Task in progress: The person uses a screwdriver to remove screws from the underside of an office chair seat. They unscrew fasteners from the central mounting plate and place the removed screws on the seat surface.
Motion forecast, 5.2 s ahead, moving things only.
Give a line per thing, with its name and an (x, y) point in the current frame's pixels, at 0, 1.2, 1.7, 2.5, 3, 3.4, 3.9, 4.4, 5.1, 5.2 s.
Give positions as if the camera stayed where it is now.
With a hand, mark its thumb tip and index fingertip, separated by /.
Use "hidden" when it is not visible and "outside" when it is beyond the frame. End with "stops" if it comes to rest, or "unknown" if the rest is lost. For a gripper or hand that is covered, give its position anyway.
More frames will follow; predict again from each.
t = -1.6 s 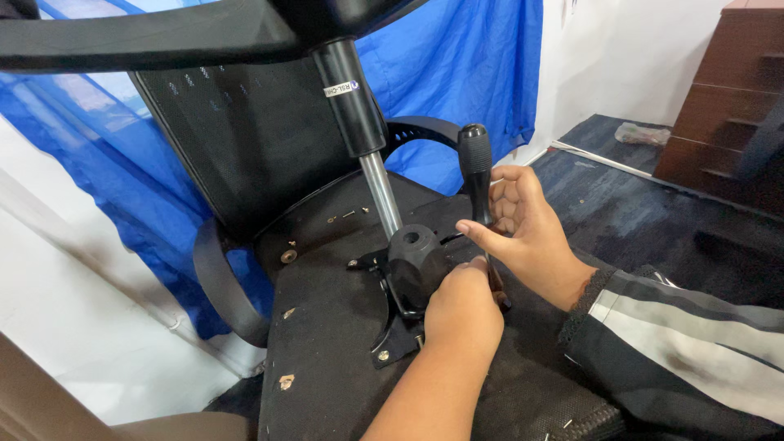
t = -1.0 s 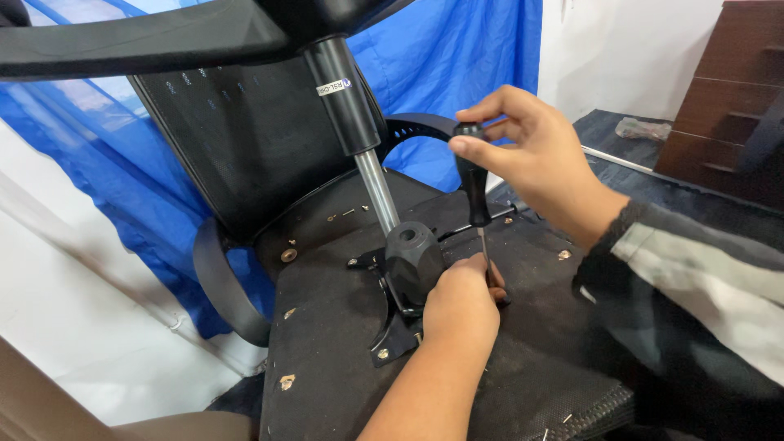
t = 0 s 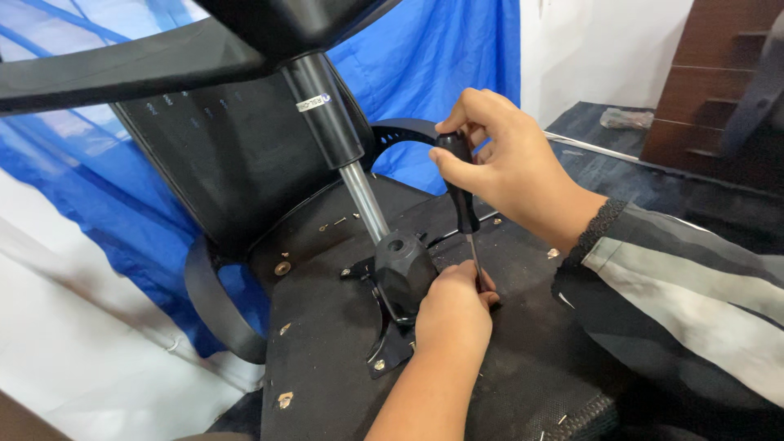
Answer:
right hand: (435, 161)/(450, 137) (436, 158)/(457, 140) (441, 143)/(464, 134) (430, 158)/(447, 135) (430, 171)/(436, 131) (432, 165)/(433, 131) (422, 193)/(423, 134) (434, 184)/(428, 133) (450, 216)/(460, 155) (455, 216)/(456, 173)

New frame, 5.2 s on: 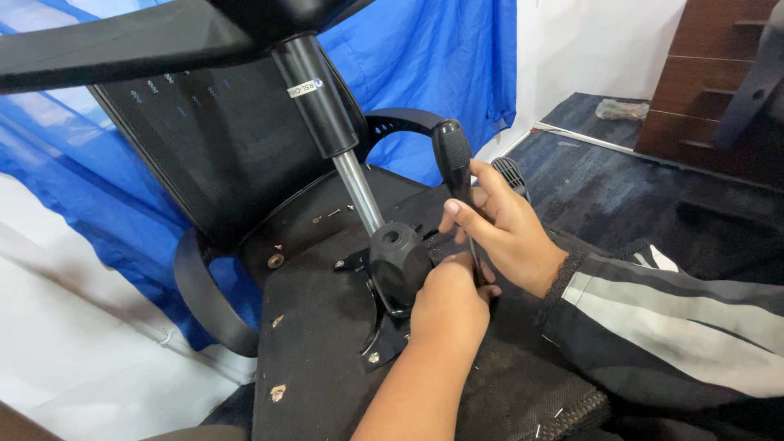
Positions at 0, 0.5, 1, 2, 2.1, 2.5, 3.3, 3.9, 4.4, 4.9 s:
black-handled screwdriver: (463, 206) (476, 204) (464, 207) (466, 203) (466, 203) (464, 203) (511, 191) (511, 197) (466, 200) (446, 202)
right hand: (451, 209)/(452, 165) (454, 211)/(480, 159) (448, 219)/(471, 139) (427, 140)/(448, 121) (433, 137)/(450, 122) (440, 130)/(434, 120) (540, 119)/(532, 108) (557, 123)/(535, 116) (458, 126)/(449, 111) (397, 148)/(404, 125)

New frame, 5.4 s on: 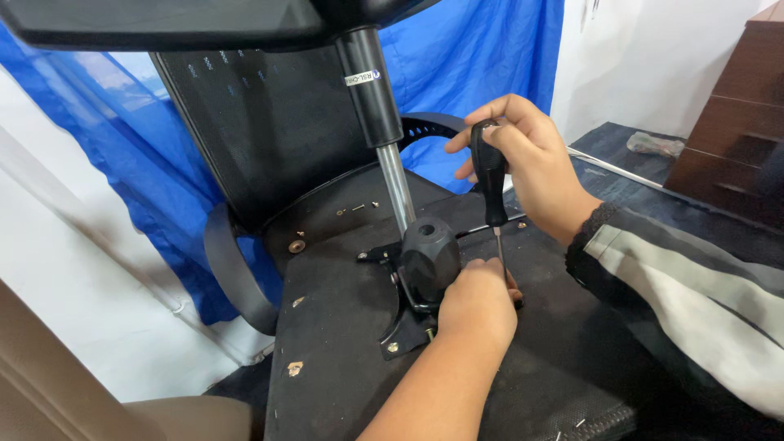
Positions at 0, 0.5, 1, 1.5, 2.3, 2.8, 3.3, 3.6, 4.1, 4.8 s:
black-handled screwdriver: (495, 206) (500, 207) (497, 208) (499, 208) (491, 212) (497, 209) (478, 198) (457, 86) (360, 120) (342, 220)
left hand: (517, 291)/(504, 289) (521, 291)/(503, 288) (519, 289)/(505, 292) (516, 291)/(502, 283) (498, 236)/(512, 236) (508, 253)/(508, 252) (437, 292)/(415, 307) (610, 296)/(558, 230) (651, 380)/(619, 363) (391, 343)/(348, 321)
right hand: (489, 129)/(470, 121) (504, 111)/(475, 125) (493, 127)/(470, 123) (472, 137)/(474, 123) (455, 158)/(461, 134) (474, 150)/(471, 131) (448, 182)/(472, 170) (457, 13)/(466, 31) outside/(366, 34) (323, 162)/(339, 187)

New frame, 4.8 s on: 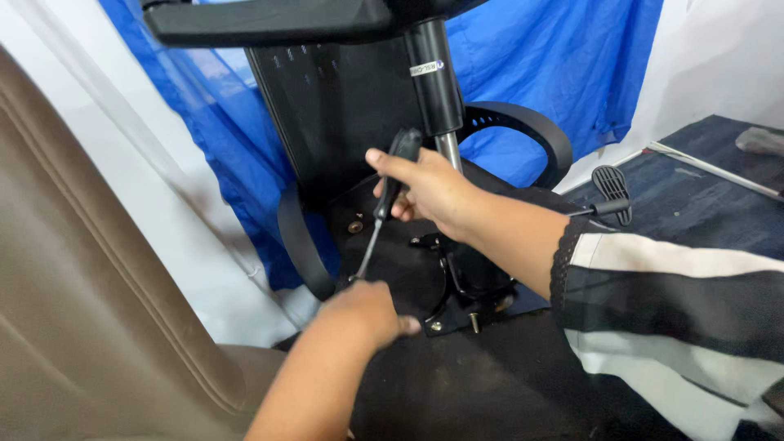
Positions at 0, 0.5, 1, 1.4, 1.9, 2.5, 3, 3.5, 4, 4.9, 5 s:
black-handled screwdriver: (383, 208) (378, 221) (405, 204) (394, 230) (394, 237) stops
brass screw: (436, 326) (436, 326) hidden hidden hidden hidden hidden hidden hidden (406, 331) (406, 330)
left hand: (420, 328)/(382, 303) (415, 319)/(417, 313) (427, 329)/(402, 334) (423, 321)/(410, 318) (414, 332)/(411, 325) (417, 330)/(412, 319) (416, 334)/(411, 321) (419, 331)/(416, 320) (426, 329)/(405, 324) (428, 286)/(408, 305) (406, 244)/(409, 268)
right hand: (371, 153)/(383, 177) (370, 210)/(369, 142) (393, 164)/(409, 126) (371, 197)/(381, 156) (367, 207)/(366, 164) (369, 174)/(362, 161) (378, 168)/(379, 160) (375, 168)/(385, 157) (378, 167)/(387, 162) (378, 172)/(374, 159) (379, 171)/(373, 155)

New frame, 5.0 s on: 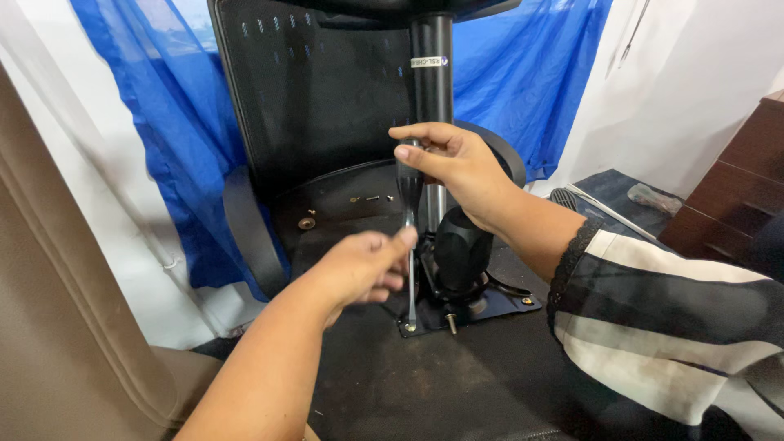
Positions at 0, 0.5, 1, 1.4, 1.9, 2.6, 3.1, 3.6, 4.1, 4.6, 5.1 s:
left hand: (414, 235)/(406, 264) (421, 226)/(411, 221) (415, 212)/(419, 217) (401, 204)/(423, 217) (401, 205)/(409, 213) (393, 205)/(418, 210) (394, 205)/(421, 216) (382, 205)/(419, 217) (386, 206)/(417, 221) (387, 206)/(417, 220) (398, 207)/(413, 224)
right hand: (402, 153)/(392, 137) (398, 150)/(392, 134) (406, 148)/(396, 131) (398, 161)/(388, 129) (389, 175)/(379, 125) (388, 178)/(380, 133) (388, 177)/(382, 131) (386, 180)/(378, 131) stops

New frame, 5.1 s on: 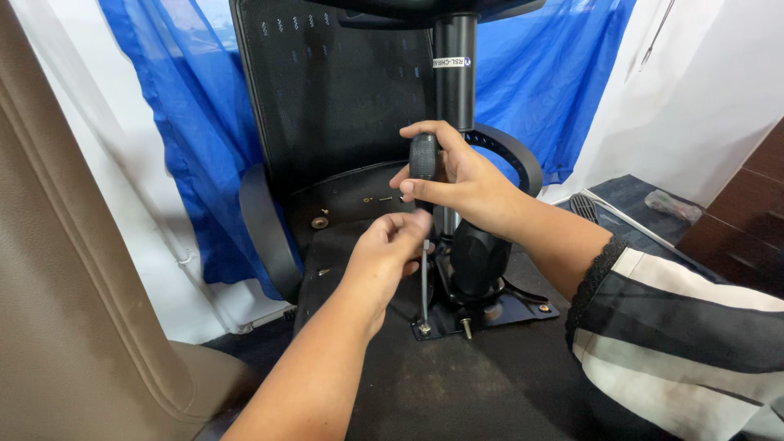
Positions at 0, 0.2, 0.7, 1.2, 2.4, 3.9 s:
left hand: (416, 209)/(430, 225) (413, 210)/(437, 222) (419, 214)/(430, 220) (413, 221)/(428, 225) (411, 226)/(422, 227) (420, 335)/(413, 327)

